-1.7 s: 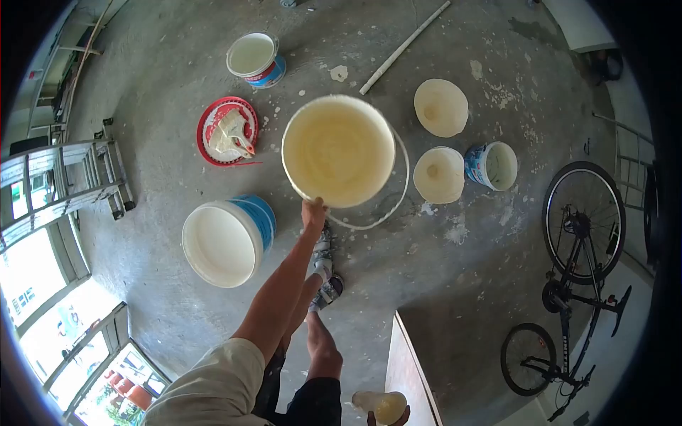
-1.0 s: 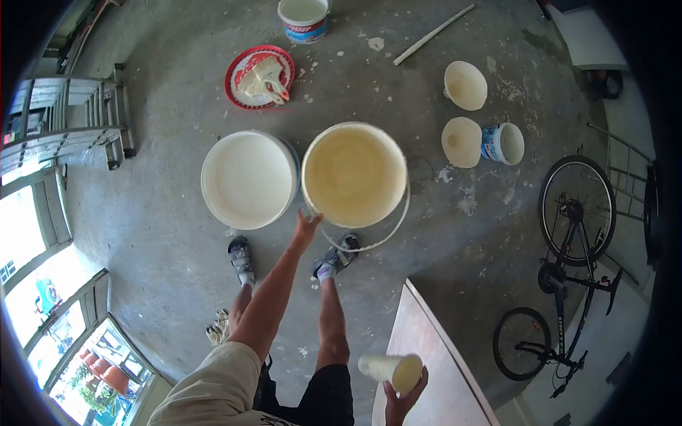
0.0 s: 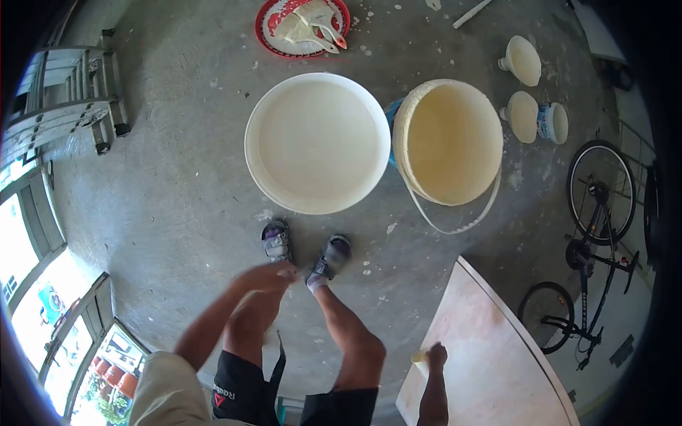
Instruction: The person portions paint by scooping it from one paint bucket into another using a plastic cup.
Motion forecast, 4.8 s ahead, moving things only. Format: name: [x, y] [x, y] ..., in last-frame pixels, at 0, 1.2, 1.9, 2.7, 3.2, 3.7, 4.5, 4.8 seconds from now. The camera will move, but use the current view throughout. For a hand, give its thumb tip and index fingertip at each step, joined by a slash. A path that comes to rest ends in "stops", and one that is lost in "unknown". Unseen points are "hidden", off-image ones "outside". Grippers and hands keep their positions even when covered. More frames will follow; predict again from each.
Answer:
paint-coated plastic cup: [422, 362] [317, 134] [318, 128] [316, 123] [312, 126] stops
left hand: [295, 279]/[296, 268] [220, 114]/[236, 110] [225, 113]/[237, 118] stops
right hand: [435, 342]/[441, 341] [319, 143]/[323, 145] [310, 155]/[314, 145] [310, 155]/[311, 146] [310, 155]/[309, 150] stops

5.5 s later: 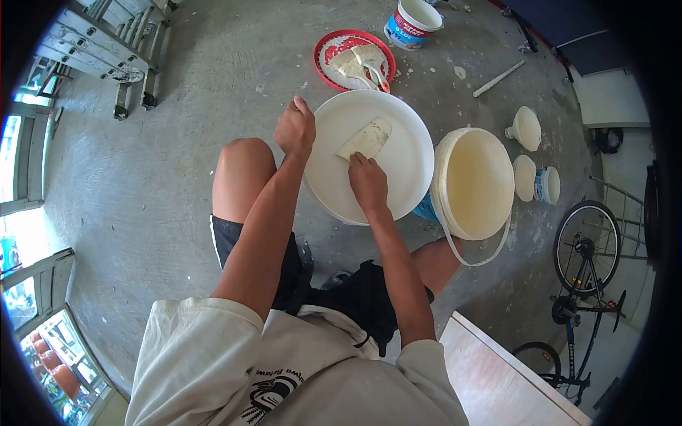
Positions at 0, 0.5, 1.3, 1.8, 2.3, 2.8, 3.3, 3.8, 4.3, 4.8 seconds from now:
paint-coated plastic cup: [364, 141] [361, 143] [356, 147] [354, 149] [354, 152] [353, 154] [351, 162] [362, 160] [346, 160] [342, 160]
right hand: [356, 166]/[355, 158] [355, 166]/[354, 162] [356, 166]/[354, 157] [357, 167]/[354, 160] [358, 168]/[355, 161] [361, 169]/[357, 155] [370, 154]/[368, 143] [377, 157]/[382, 158] [360, 160]/[360, 160] [354, 161]/[357, 162]

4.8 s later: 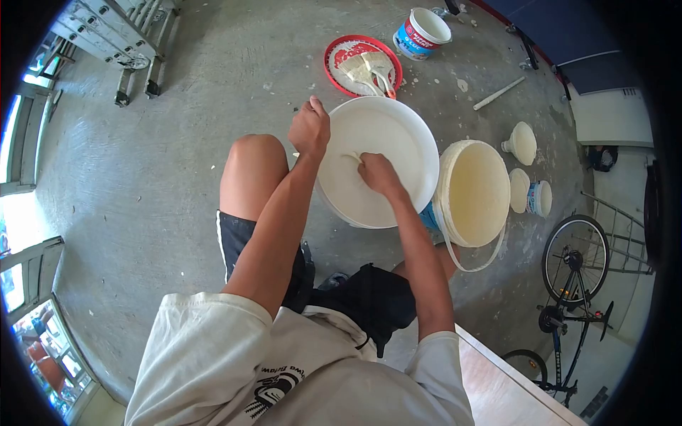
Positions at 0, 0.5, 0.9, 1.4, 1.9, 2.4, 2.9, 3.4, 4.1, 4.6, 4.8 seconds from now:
paint-coated plastic cup: [351, 163] [380, 160] [402, 157] [422, 146] [440, 143] [515, 179] [481, 193] [477, 209] [464, 204] [458, 204] [456, 202]
left hand: [313, 98]/[315, 110] [313, 97]/[315, 110] [312, 97]/[315, 110] [314, 98]/[313, 108] [327, 99]/[326, 113] stops
right hand: [363, 165]/[364, 167] [398, 165]/[399, 173] [422, 165]/[420, 172] [450, 156]/[444, 162] [474, 156]/[468, 161] [542, 199]/[536, 201] [494, 191]/[493, 188] [479, 189]/[480, 186] [464, 183]/[463, 181] [457, 183]/[453, 180] [456, 182]/[454, 180]

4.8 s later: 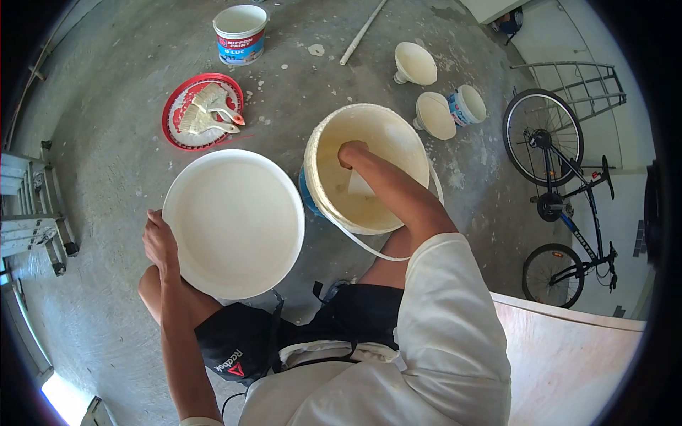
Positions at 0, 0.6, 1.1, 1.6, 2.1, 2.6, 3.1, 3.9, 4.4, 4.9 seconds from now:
paint-coated plastic cup: [362, 184] [368, 187] [376, 189] [375, 189] [378, 187] [364, 183] [394, 182] [394, 182] [392, 182] [368, 187]
right hand: [349, 165]/[347, 162] [340, 170]/[340, 168] [336, 177]/[336, 177] [336, 181]/[335, 182] [341, 177]/[342, 176] [379, 176]/[378, 170] [347, 181]/[349, 181] [353, 180]/[354, 178] [352, 180]/[352, 177] [383, 181]/[381, 171]

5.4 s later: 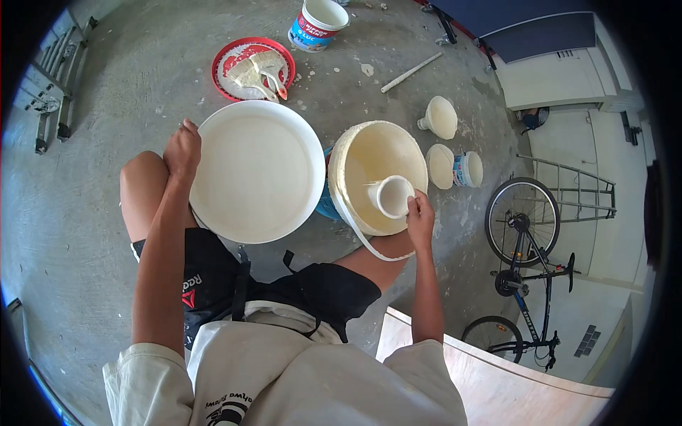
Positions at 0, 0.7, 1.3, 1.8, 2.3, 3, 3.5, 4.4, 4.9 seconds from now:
paint-coated plastic cup: [391, 197] [325, 168] [234, 184] [246, 171] [249, 169] [248, 171] [249, 171] [244, 182] [243, 185]
right hand: [411, 199]/[411, 192] [364, 154]/[359, 143] [244, 179]/[247, 172] [250, 196]/[250, 188] [252, 201]/[250, 197] stops

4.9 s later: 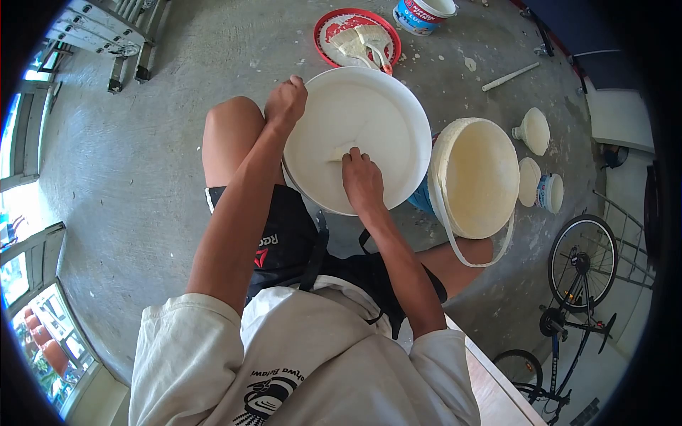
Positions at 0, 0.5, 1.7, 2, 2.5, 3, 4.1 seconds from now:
paint-coated plastic cup: [342, 152] [337, 157] [332, 157] [342, 159] [352, 156] [371, 150] [435, 127]
right hand: [351, 168]/[351, 166] [350, 169]/[349, 168] [346, 159]/[344, 158] [356, 153]/[355, 151] [372, 150]/[375, 144] [397, 152]/[395, 145] [474, 135]/[470, 131]

